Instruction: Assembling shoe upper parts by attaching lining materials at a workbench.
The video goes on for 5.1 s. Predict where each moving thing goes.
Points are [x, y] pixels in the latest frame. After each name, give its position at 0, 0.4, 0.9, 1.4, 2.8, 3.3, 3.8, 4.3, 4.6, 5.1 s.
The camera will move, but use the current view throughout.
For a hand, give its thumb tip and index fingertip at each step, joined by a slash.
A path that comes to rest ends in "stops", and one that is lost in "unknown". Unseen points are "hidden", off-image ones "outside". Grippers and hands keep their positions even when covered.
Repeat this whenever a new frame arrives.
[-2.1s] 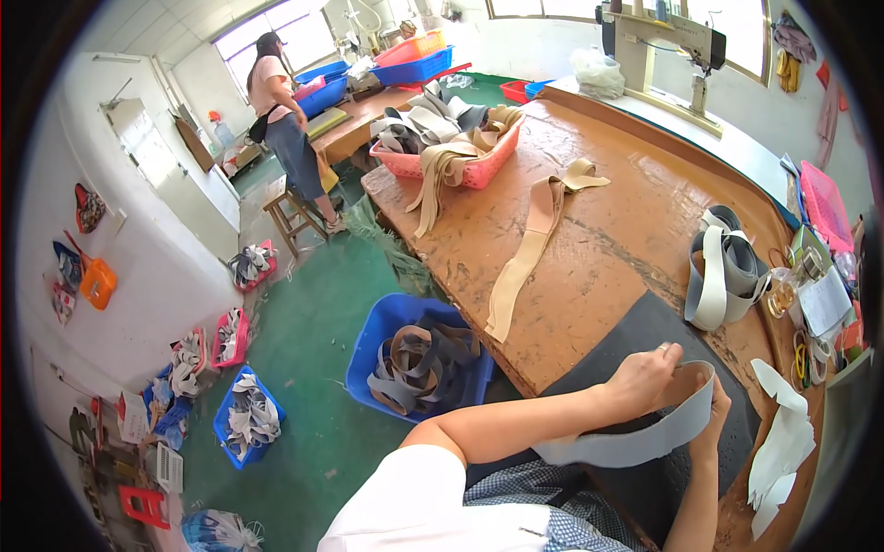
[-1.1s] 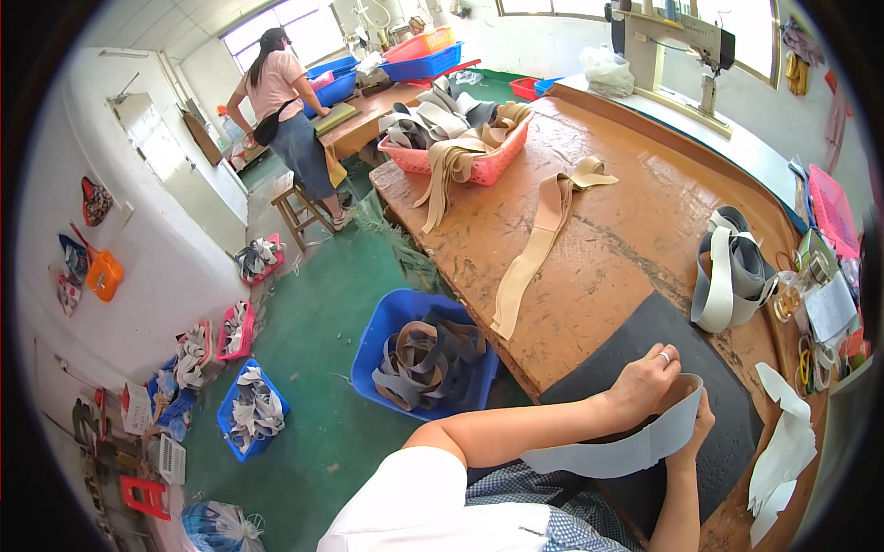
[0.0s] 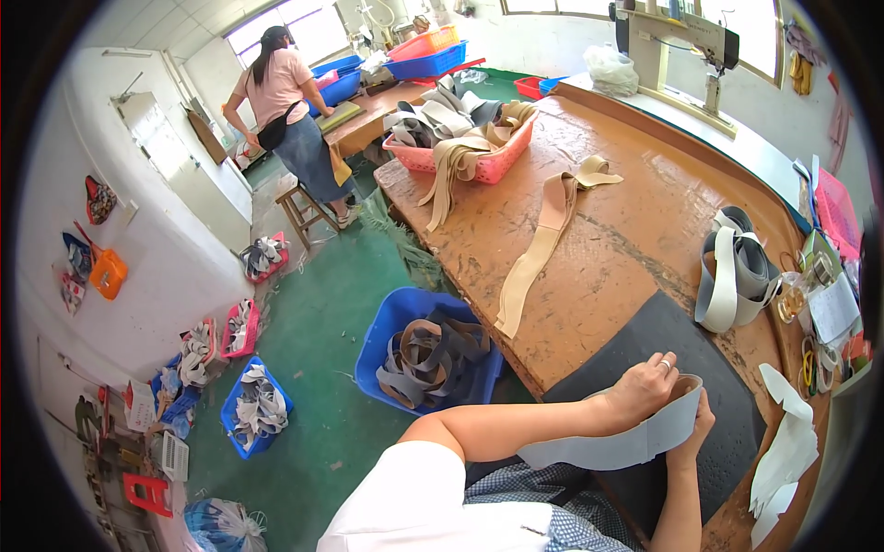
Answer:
left hand: [661, 384]/[662, 373] [658, 385]/[661, 377] [660, 385]/[664, 371] [662, 397]/[662, 384] [665, 401]/[670, 386] [662, 401]/[669, 390] [660, 392]/[660, 386] [652, 388]/[662, 378] [654, 392]/[663, 380] [665, 388]/[672, 373]
right hand: [680, 393]/[680, 386] [682, 394]/[681, 389] [687, 392]/[681, 388] [686, 391]/[677, 390] [668, 398]/[674, 388] [667, 396]/[674, 386] [666, 402]/[673, 392] [676, 397]/[675, 389] [660, 407]/[674, 392] [674, 404]/[680, 400]

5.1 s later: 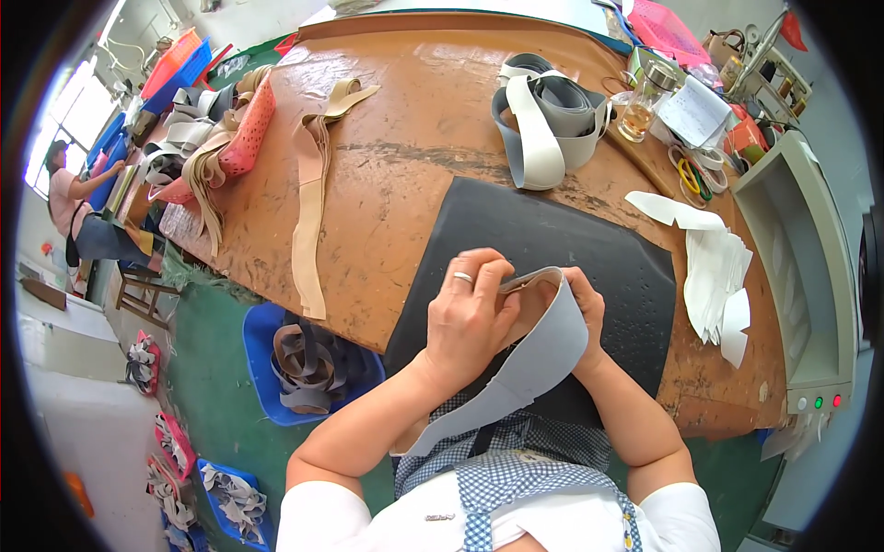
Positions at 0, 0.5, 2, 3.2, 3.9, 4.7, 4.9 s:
grey shoe upper loop with tan lining: [530, 363] [555, 392] [524, 360] [389, 400] [289, 386] hidden hidden
beige and grey shoe upper loop: [533, 135] [533, 135] [533, 135] [533, 135] [533, 135] [522, 135] [464, 40]
left hand: [511, 286]/[506, 268] [514, 301]/[511, 296] [491, 333]/[479, 330] [348, 335]/[340, 331] [250, 382]/[238, 378] [526, 149]/[511, 162] outside
right hand: [536, 294]/[541, 285] [562, 275]/[562, 274] [531, 295]/[534, 294] [367, 314]/[338, 280] [464, 327]/[461, 325] [530, 318]/[526, 314] [524, 323]/[523, 321]

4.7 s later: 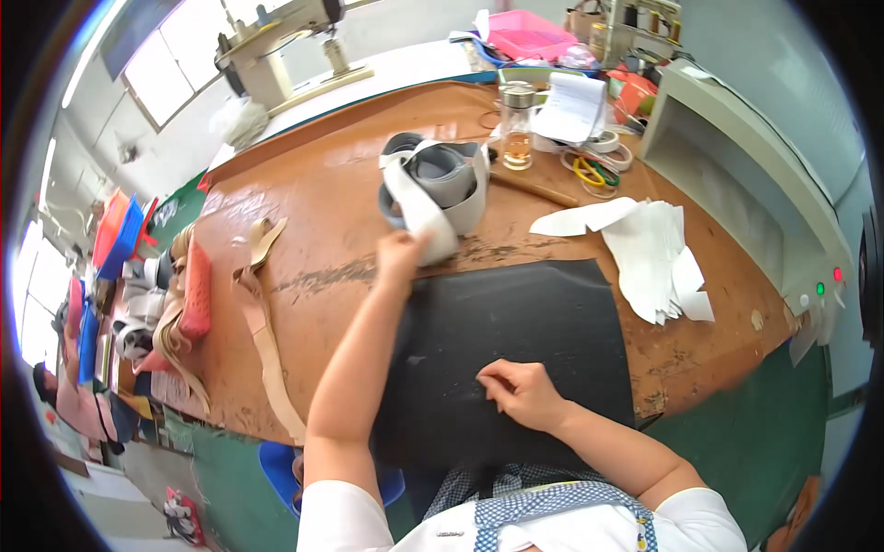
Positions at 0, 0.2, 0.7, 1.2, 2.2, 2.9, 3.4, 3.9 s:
beige and grey shoe upper loop: [420, 218] [336, 155] [305, 263] [331, 262] stops
white and grey shoe upper loop: [470, 200] [470, 200] [470, 200] [411, 71] [481, 296] stops
white lining piece: [691, 286] [691, 286] [691, 286] [691, 286] [691, 286] [698, 265] [717, 252] [698, 174]
left hand: [430, 228]/[423, 243] [272, 135]/[276, 132] [379, 242]/[362, 216] [382, 20]/[388, 35] [422, 345]/[420, 336] [487, 376]/[499, 371] [535, 411]/[547, 407] [538, 415]/[551, 408]
right hand: [484, 381]/[480, 378] [480, 388]/[479, 386] [474, 401]/[477, 399] [473, 402]/[473, 399] [595, 383]/[591, 376] [695, 283]/[712, 265] [721, 280]/[725, 274] [696, 157]/[700, 161]

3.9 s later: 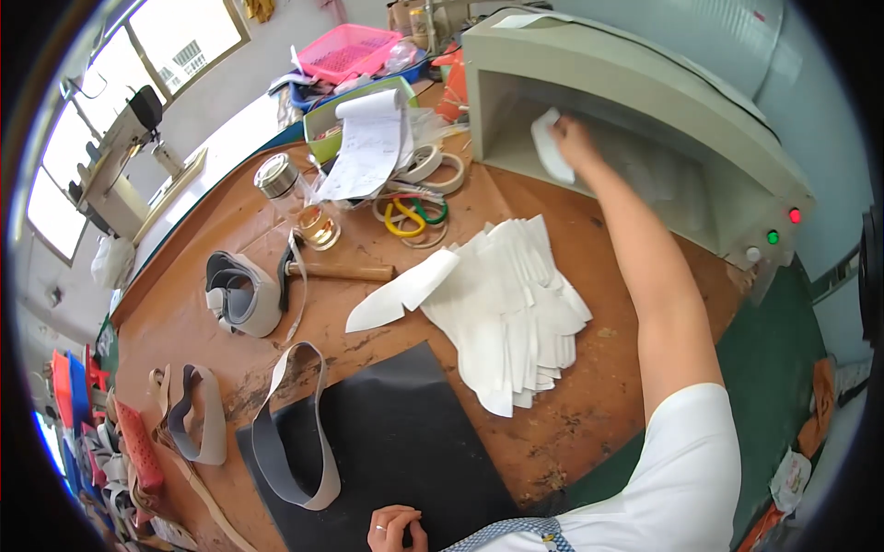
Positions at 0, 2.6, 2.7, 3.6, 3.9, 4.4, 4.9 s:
white and grey shoe upper loop: [296, 431] [296, 431] [296, 431] [296, 431] [296, 431] [304, 425] [296, 459]
white lining piece: [551, 145] hidden hidden hidden hidden hidden [484, 233]
white lining piece: hidden hidden [417, 480] outside outside [412, 490] [371, 484]
left hand: [412, 519]/[416, 515] [406, 526]/[341, 505] [398, 546]/[313, 528] [272, 549]/[273, 542] [303, 536]/[297, 528] [342, 466]/[323, 463] [335, 485]/[339, 473]

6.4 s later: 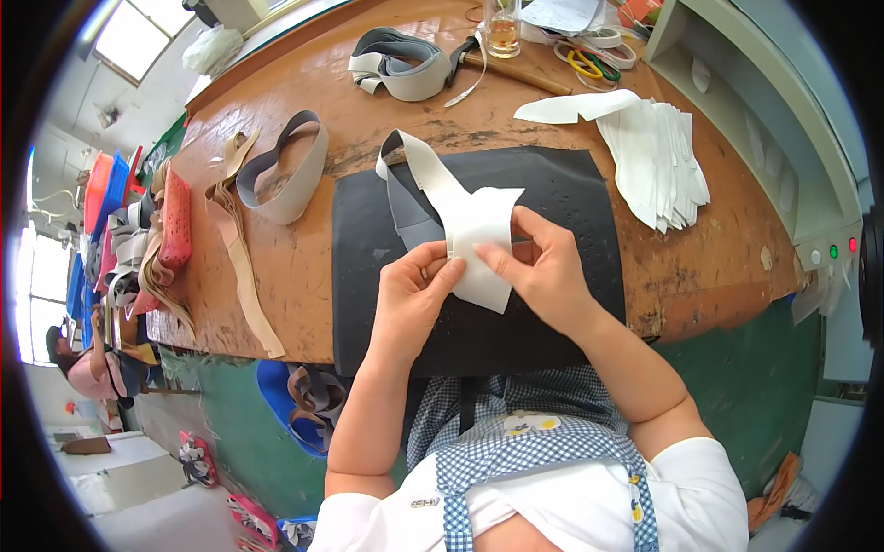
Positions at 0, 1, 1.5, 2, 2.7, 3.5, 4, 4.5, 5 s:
white and grey shoe upper loop: [431, 204] [433, 211] [422, 224] [430, 234] [439, 216] [486, 232] [404, 210] [410, 226] [428, 215]
white lining piece: [486, 248] [463, 257] [455, 272] [455, 288] [426, 268] [473, 257] [429, 266] [438, 274] [443, 274]
left hand: [462, 260]/[466, 248] [455, 278]/[453, 260] [453, 302]/[444, 270] [460, 311]/[452, 296] [397, 271]/[389, 245] [499, 339]/[462, 283] [400, 249]/[381, 245] [411, 252]/[403, 254] [455, 270]/[410, 214]
right hand: [485, 250]/[487, 238] [469, 253]/[472, 241] [458, 250]/[464, 223] [452, 254]/[461, 223] [458, 268]/[454, 257] [505, 213]/[475, 198] [447, 231]/[421, 219] [452, 240]/[438, 265] [457, 326]/[451, 287]

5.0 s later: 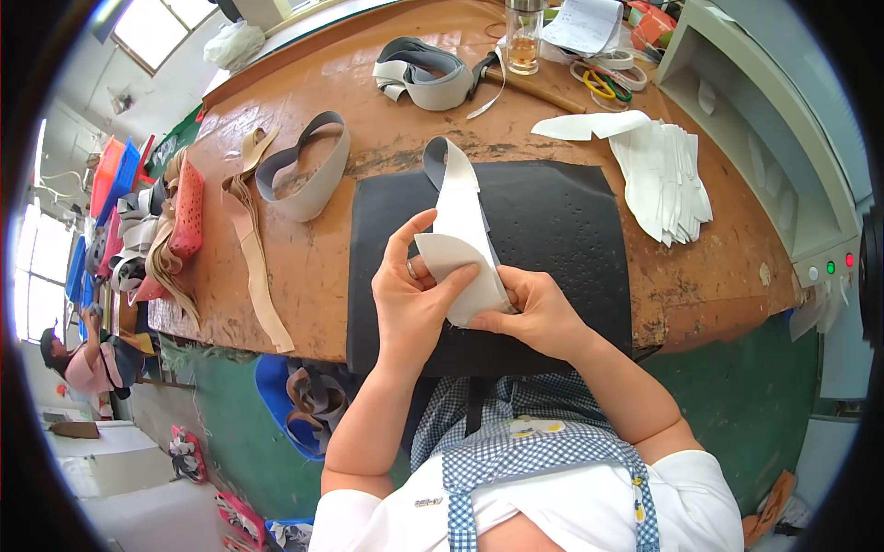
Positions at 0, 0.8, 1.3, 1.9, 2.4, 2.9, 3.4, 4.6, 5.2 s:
white and grey shoe upper loop: [459, 214] [467, 221] [453, 247] [447, 223] [434, 212] [433, 221] [437, 224] [373, 351] [374, 230]
white lining piece: [463, 275] [467, 283] [466, 292] [463, 257] [442, 241] [436, 257] [442, 265] [492, 334] [451, 237]
left hand: [475, 270]/[434, 216] [481, 272]/[435, 221] [477, 285]/[475, 268] [455, 262]/[470, 252] [452, 268]/[440, 246] [424, 277]/[426, 255] [438, 279]/[442, 260] [256, 346]/[268, 332] [264, 268]/[252, 240]
right hand: [473, 325]/[468, 289] [485, 310]/[476, 305] [493, 312]/[485, 307] [472, 236]/[495, 267] [470, 199]/[455, 241] [443, 252]/[456, 273] [458, 260]/[469, 283] [546, 378]/[494, 393] [491, 219]/[488, 219]

